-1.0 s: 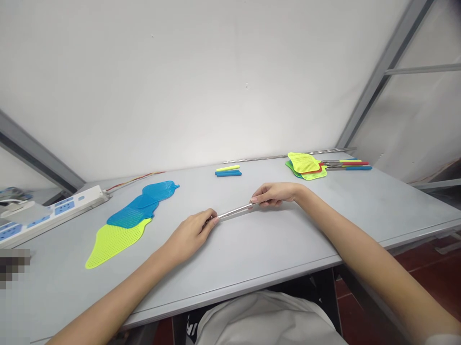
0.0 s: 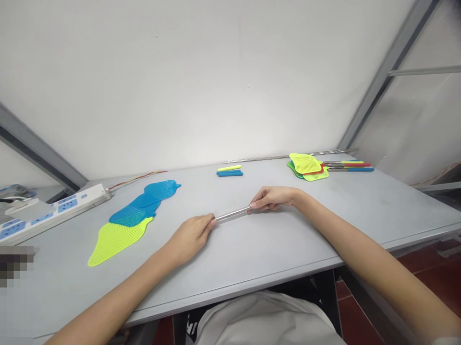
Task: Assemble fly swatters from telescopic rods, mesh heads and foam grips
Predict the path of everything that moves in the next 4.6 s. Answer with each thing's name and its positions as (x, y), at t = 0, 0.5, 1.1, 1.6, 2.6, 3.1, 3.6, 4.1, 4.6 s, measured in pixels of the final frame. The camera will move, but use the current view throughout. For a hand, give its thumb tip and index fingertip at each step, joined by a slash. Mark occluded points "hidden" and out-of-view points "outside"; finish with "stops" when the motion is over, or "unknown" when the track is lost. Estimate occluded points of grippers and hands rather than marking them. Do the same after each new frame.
silver telescopic rod: (239, 212) (237, 214) (238, 218) (238, 216) (239, 217) (239, 220) (239, 222) (240, 212) (240, 215)
left hand: (216, 222)/(209, 233) (213, 227)/(209, 236) (219, 229)/(214, 240) (220, 225)/(214, 237) (221, 228)/(214, 239) (221, 231)/(214, 240) (224, 232)/(217, 242) (216, 218)/(212, 231) (217, 222)/(207, 238)
right hand: (254, 208)/(250, 214) (253, 212)/(247, 215) (248, 218)/(244, 222) (248, 215)/(245, 220) (251, 216)/(247, 220) (250, 221)/(247, 225) (249, 222)/(248, 228) (251, 212)/(249, 218) (251, 216)/(245, 219)

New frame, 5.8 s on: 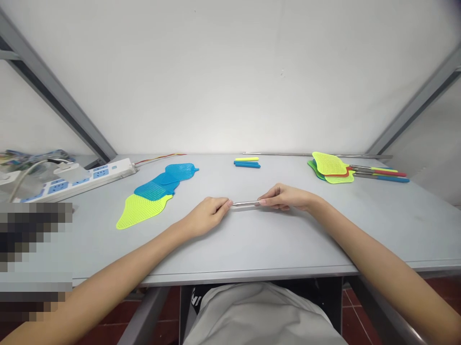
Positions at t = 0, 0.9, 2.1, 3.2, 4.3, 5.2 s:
silver telescopic rod: (254, 203) (257, 191) (257, 190) (260, 177) stops
blue mesh swatter head: (181, 172) (179, 172) (189, 163) (213, 198) (214, 202) (210, 203)
left hand: (233, 203)/(222, 216) (189, 177)/(175, 167) (184, 170)/(187, 167) (212, 183)/(211, 184) (216, 187)/(213, 190) (213, 182)/(208, 191)
right hand: (264, 204)/(259, 209) (265, 190)/(263, 198) (266, 189)/(263, 197) (271, 178)/(268, 179) (278, 167)/(274, 172) (279, 166)/(271, 169)

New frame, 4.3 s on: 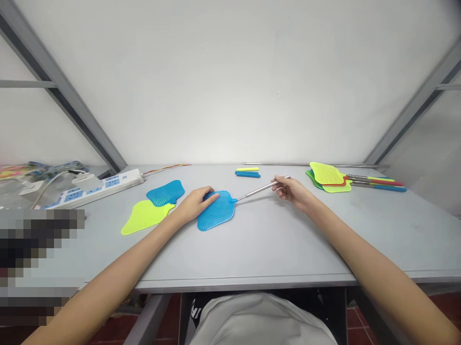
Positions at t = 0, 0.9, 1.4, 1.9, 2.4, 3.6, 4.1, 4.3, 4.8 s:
silver telescopic rod: (263, 188) (261, 186) (260, 188) (271, 184) (278, 187) (276, 194) stops
blue mesh swatter head: (217, 210) (213, 210) (212, 212) (224, 213) (229, 204) (221, 207) stops
left hand: (219, 196)/(216, 198) (216, 191)/(211, 200) (216, 192)/(210, 202) (217, 191)/(218, 192) (226, 196)/(235, 193) (223, 198)/(229, 196) stops
right hand: (277, 176)/(273, 182) (277, 176)/(270, 179) (276, 179)/(267, 183) (284, 173)/(278, 179) (292, 170)/(293, 179) (277, 183)/(282, 201) (278, 181)/(281, 201) (278, 180)/(282, 201) (271, 185)/(268, 202)

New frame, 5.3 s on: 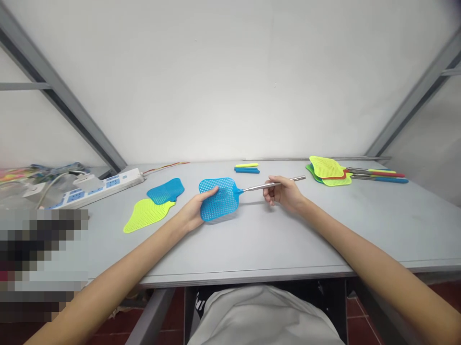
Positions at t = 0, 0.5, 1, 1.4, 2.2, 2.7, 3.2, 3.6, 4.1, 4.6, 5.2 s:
silver telescopic rod: (274, 184) (276, 181) (276, 171) (271, 180) (256, 194) (256, 195) (255, 196) (261, 197) (262, 197) (261, 197) (250, 204)
blue mesh swatter head: (219, 198) (219, 191) (228, 159) (213, 171) (191, 184) (189, 188) (189, 193) (192, 190) (193, 194) (191, 193) (172, 212)
left hand: (220, 189)/(227, 188) (214, 186)/(221, 184) (198, 176)/(219, 180) (220, 193)/(236, 189) (219, 189)/(223, 174) (220, 195)/(224, 177) (222, 198)/(230, 188) (220, 194)/(219, 215) (225, 198)/(221, 218) (225, 197)/(219, 218) (236, 215)/(241, 199)
right hand: (271, 178)/(268, 192) (273, 175)/(270, 186) (283, 167)/(278, 178) (272, 173)/(264, 185) (257, 188)/(243, 199) (257, 188)/(241, 198) (256, 191)/(242, 202) (256, 191)/(250, 208) (258, 193)/(256, 209) (257, 192)/(254, 206) (252, 193)/(243, 216)

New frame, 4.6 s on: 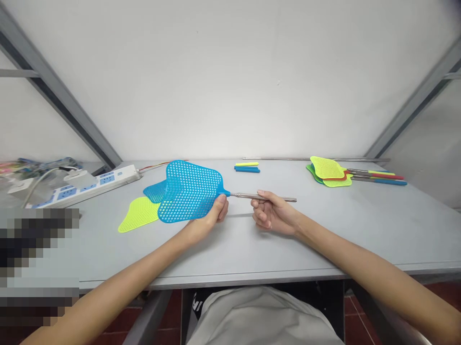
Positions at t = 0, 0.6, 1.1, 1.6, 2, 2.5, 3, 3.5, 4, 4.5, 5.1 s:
silver telescopic rod: (263, 197) (252, 204) (232, 193) (222, 186) (223, 187) (220, 188) (221, 189) (222, 183) (219, 182) (221, 182) (229, 183)
blue mesh swatter head: (190, 192) (171, 212) (152, 204) (145, 200) (144, 198) (143, 189) (144, 185) (156, 198) (149, 199) (153, 201) (170, 195)
blue foam grip: (248, 170) (248, 170) (248, 170) (248, 170) (247, 170) (250, 171) (268, 161) (262, 169) (261, 172) (262, 171) (272, 168)
left hand: (226, 197)/(220, 218) (238, 216)/(243, 199) (220, 190)/(230, 190) (210, 184)/(220, 184) (210, 185)/(221, 185) (208, 183)/(218, 185) (208, 183)/(218, 186) (209, 184)/(218, 183) (206, 182)/(216, 180) (205, 183)/(216, 181) (213, 182)/(221, 182)
right hand: (259, 192)/(256, 206) (254, 193)/(244, 216) (256, 195)/(253, 192) (256, 175)/(257, 169) (259, 177)/(258, 172) (263, 168)/(260, 169) (278, 163)/(280, 160) (272, 162)/(276, 166) (270, 168)/(274, 170) (270, 170)/(273, 170) (282, 174)/(283, 175)

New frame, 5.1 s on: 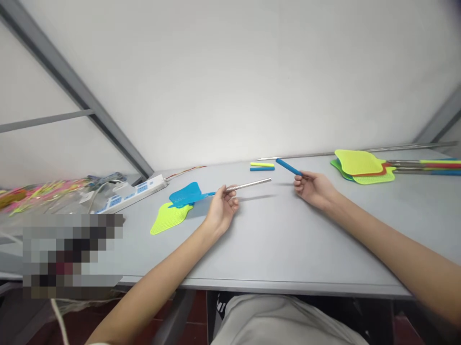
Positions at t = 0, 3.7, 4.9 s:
blue mesh swatter head: (189, 201) hidden (191, 190)
blue foam grip: (289, 168) (277, 203) (293, 191)
right hand: (301, 173)/(302, 174) (334, 214)/(323, 206) (296, 189)/(287, 187)

